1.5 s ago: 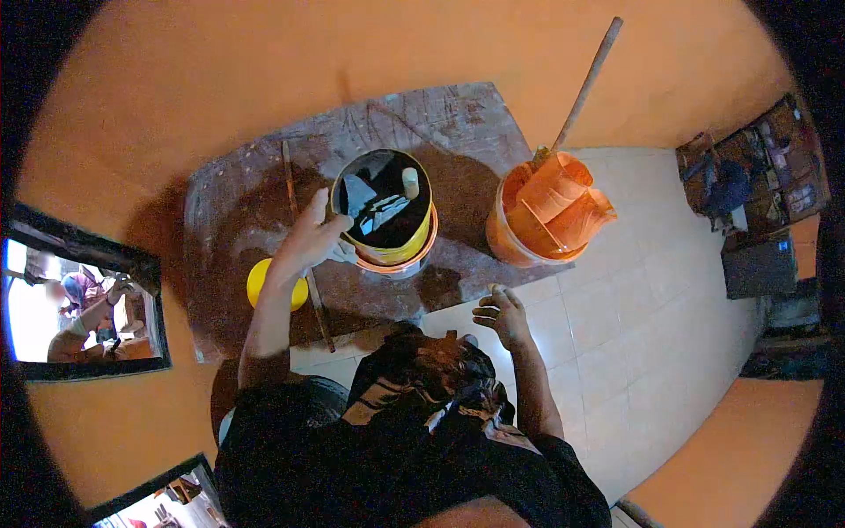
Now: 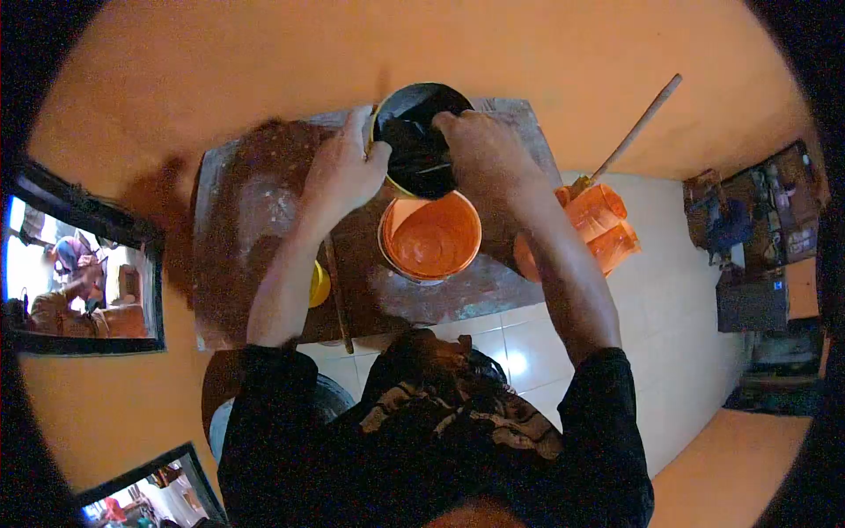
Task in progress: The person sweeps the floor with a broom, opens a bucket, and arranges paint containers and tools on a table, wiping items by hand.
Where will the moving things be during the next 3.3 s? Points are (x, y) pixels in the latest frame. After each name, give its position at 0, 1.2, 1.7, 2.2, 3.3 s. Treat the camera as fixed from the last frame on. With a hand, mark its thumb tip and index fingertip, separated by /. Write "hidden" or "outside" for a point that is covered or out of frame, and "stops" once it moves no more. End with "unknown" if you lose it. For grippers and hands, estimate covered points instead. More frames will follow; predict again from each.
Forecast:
yellow bucket with dark interior: (422, 139) (361, 187) stops
scraper with pale handle: (422, 133) (432, 230) stops
small light grey cloth: hidden (329, 214) (364, 203) (362, 212) (366, 190)
left hand: (377, 146)/(365, 112) (337, 185)/(329, 171) (370, 201)/(366, 192) (365, 210)/(361, 207) (361, 173)/(365, 165)
right hand: (454, 145)/(444, 126) (473, 222)/(478, 203) (513, 299)/(519, 283) (513, 331)/(520, 317) (491, 334)/(498, 321)

